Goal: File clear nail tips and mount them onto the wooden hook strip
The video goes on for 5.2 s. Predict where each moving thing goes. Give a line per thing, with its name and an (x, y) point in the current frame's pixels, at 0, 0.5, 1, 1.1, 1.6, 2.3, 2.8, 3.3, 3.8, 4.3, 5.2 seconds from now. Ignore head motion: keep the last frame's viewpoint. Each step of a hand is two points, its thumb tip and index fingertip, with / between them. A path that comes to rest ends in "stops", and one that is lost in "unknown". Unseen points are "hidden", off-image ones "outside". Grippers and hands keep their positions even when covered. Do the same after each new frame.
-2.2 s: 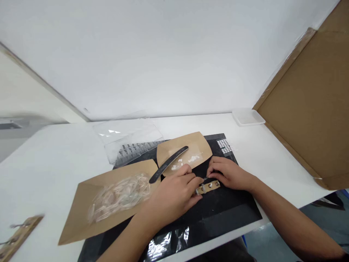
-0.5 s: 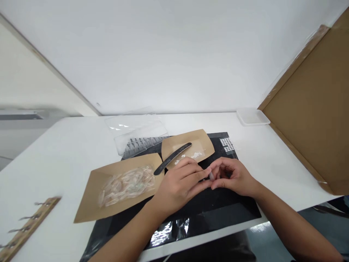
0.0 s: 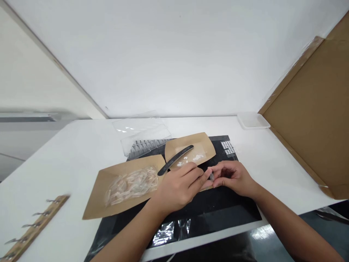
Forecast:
translucent gray nail tip: (212, 176) (214, 179) (224, 175) (227, 180) (220, 179) (220, 180) hidden hidden hidden (220, 181) (220, 178)
left hand: (207, 181)/(212, 174) (212, 185)/(212, 177) (215, 191)/(214, 180) (217, 196)/(215, 184) (218, 194)/(218, 185) (221, 195)/(219, 183) (222, 189)/(220, 186) (223, 186)/(219, 186) (223, 186)/(219, 187) (220, 184)/(221, 183) (206, 178)/(214, 170)
right hand: (212, 186)/(209, 173) (215, 189)/(212, 176) (225, 186)/(222, 173) (228, 189)/(225, 176) (222, 186)/(217, 177) (221, 185)/(217, 179) (221, 186)/(218, 178) (224, 198)/(221, 161) (223, 194)/(220, 162) (223, 194)/(221, 162) (241, 139)/(236, 134)

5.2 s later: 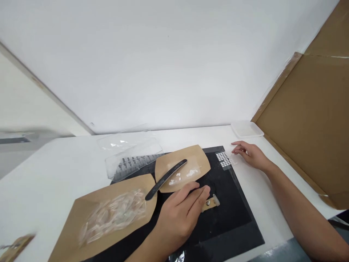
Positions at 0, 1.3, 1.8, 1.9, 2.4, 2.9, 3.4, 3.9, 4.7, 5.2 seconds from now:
small white adhesive tab: hidden (230, 151) (209, 190) (208, 191) (208, 190) (209, 192) (209, 200) stops
left hand: (201, 199)/(210, 190) (201, 193)/(208, 189) (208, 194)/(209, 190) (207, 194)/(209, 191) (205, 193)/(208, 194) (210, 198)/(211, 196) (211, 205)/(211, 196) (208, 203)/(211, 205) stops
right hand: (236, 149)/(231, 144) (231, 153)/(231, 150) (209, 191)/(210, 181) (208, 191)/(210, 182) (210, 196)/(209, 188) (210, 193)/(212, 194) (216, 200)/(216, 202) (214, 201)/(214, 203) stops

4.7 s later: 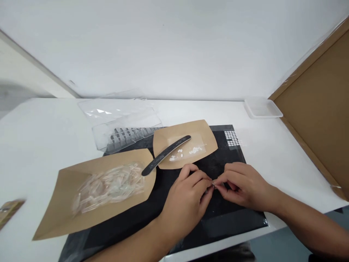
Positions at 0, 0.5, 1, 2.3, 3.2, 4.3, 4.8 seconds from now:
left hand: (212, 185)/(217, 187) (212, 185)/(216, 187) (213, 185)/(216, 187) (213, 185)/(215, 189) (215, 188)/(220, 187) (210, 185)/(215, 189) (205, 186)/(213, 187)
right hand: (219, 184)/(218, 186) (219, 185)/(217, 186) (220, 185)/(216, 186) (219, 187)/(220, 188) (248, 155)/(239, 135) (228, 165)/(212, 165) (214, 195)/(205, 173)

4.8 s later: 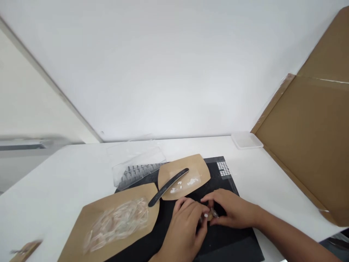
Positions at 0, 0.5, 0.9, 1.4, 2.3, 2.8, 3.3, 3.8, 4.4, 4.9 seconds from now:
small white adhesive tab: (206, 215) (208, 206) (198, 193) (199, 193) (205, 196) (203, 197) stops
left hand: (202, 215)/(209, 216) (204, 210)/(209, 209) (193, 196)/(197, 198) (193, 196)/(197, 196) (201, 204)/(205, 198) (199, 199)/(202, 202) (197, 198)/(200, 202) (197, 198)/(203, 197) (197, 200)/(201, 200) (197, 200)/(200, 201)
right hand: (211, 227)/(202, 203) (209, 229)/(201, 199) (204, 208)/(201, 181) (198, 199)/(196, 193) (205, 197)/(203, 196) (205, 198)/(203, 200) (202, 198)/(200, 197) (205, 196)/(203, 200) (203, 200)/(205, 206) (203, 199)/(204, 206)

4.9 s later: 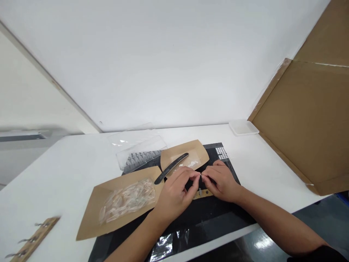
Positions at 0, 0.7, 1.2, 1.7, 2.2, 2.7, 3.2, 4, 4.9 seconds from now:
small white adhesive tab: (201, 175) (200, 177) (200, 178) (203, 177) (206, 183) hidden hidden (205, 182) (204, 179)
left hand: (198, 177)/(201, 177) (197, 178)/(199, 180) (199, 180)/(200, 183) (201, 180)/(203, 179) (203, 186)/(207, 186) (200, 184)/(203, 186) (201, 183)/(204, 183) (203, 185)/(205, 177) (200, 183)/(205, 182)
right hand: (203, 177)/(204, 182) (202, 180)/(202, 185) (202, 179)/(202, 187) (205, 178)/(203, 182) (209, 180)/(205, 186) (206, 177)/(202, 183) stops

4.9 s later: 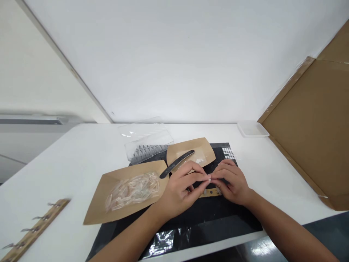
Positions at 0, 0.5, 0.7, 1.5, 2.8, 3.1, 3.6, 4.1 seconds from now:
right hand: (212, 179)/(210, 180) (212, 177)/(209, 178) (210, 177)/(209, 178) (210, 175)/(209, 178) (209, 180)/(209, 182) (209, 179)/(209, 182) (210, 178)/(209, 182) (209, 183)/(213, 186)

